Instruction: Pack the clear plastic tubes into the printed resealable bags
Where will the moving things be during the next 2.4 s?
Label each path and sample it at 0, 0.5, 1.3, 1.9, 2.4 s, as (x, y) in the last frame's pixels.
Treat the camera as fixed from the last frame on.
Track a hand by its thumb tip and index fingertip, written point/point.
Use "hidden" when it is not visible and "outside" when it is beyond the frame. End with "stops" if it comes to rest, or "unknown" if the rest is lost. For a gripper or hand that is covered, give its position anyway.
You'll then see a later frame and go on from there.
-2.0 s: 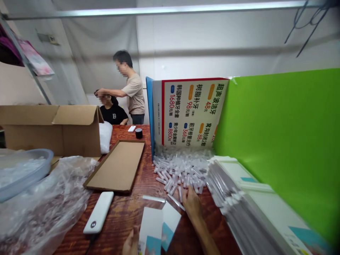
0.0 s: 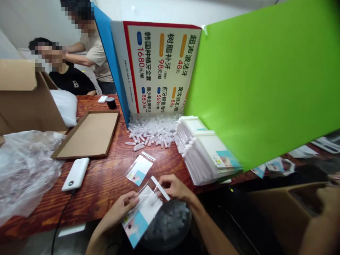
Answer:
printed resealable bag: (142, 215) (155, 232) (144, 207) (159, 229) (158, 229)
left hand: (142, 198)/(141, 203) (150, 228)/(148, 227) (147, 208)/(143, 195) (158, 242)/(164, 220) (161, 232)/(163, 220)
right hand: (156, 195)/(155, 191) (173, 216)/(170, 218) (177, 236)/(170, 226) (173, 222)/(171, 218) (178, 204)/(179, 204)

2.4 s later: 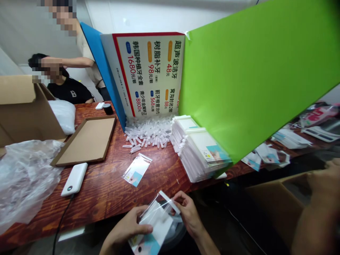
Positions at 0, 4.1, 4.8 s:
printed resealable bag: (209, 147) (147, 178) (148, 185)
right hand: (172, 201)/(174, 202) (157, 172)/(156, 170) unknown

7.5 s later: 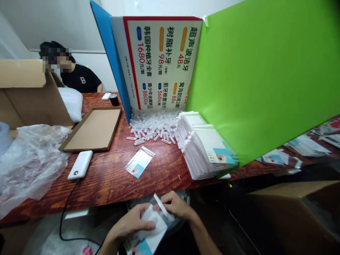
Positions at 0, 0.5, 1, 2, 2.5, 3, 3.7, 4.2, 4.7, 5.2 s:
printed resealable bag: (140, 162) (140, 162) (140, 162) (140, 162) (140, 162) (140, 162) (144, 164) (146, 164) (141, 176) (135, 191)
printed resealable bag: (149, 231) (143, 212) (140, 220) (181, 210) hidden hidden hidden hidden hidden hidden
clear plastic tube: hidden hidden hidden hidden hidden hidden hidden hidden (138, 138) (150, 170)
left hand: (157, 225)/(159, 216) (145, 195)/(149, 195) (147, 195)/(154, 205) (176, 208)/(177, 201) unknown
right hand: (158, 206)/(158, 211) (173, 209)/(170, 208) (165, 196)/(158, 195) (188, 209)/(191, 209) unknown

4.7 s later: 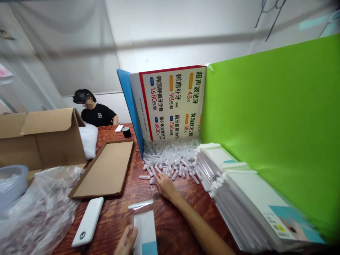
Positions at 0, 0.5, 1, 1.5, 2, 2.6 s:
printed resealable bag: (165, 248) outside outside outside outside outside
clear plastic tube: (154, 179) (176, 238) outside outside hidden hidden
clear plastic tube: hidden outside outside outside (168, 219) hidden
right hand: (156, 184)/(153, 182) (182, 229)/(179, 228) outside outside (157, 212)/(152, 210) outside

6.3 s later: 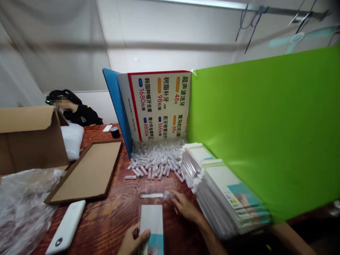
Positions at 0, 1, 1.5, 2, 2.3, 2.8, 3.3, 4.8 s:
printed resealable bag: (152, 227) outside outside outside outside outside outside outside
left hand: (149, 229)/(151, 233) outside outside outside outside outside outside unknown

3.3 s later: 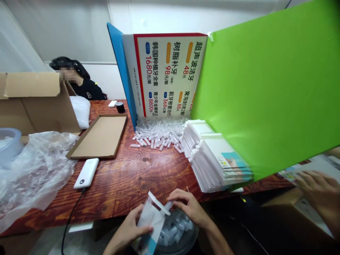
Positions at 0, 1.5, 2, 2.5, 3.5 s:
printed resealable bag: (149, 227) (304, 233) hidden hidden hidden
printed resealable bag: (223, 152) (223, 152) (223, 152) (163, 169) (160, 189)
right hand: (172, 203)/(168, 202) (328, 217)/(324, 226) (223, 170)/(224, 160) (169, 196)/(162, 192) (167, 166)/(165, 166)

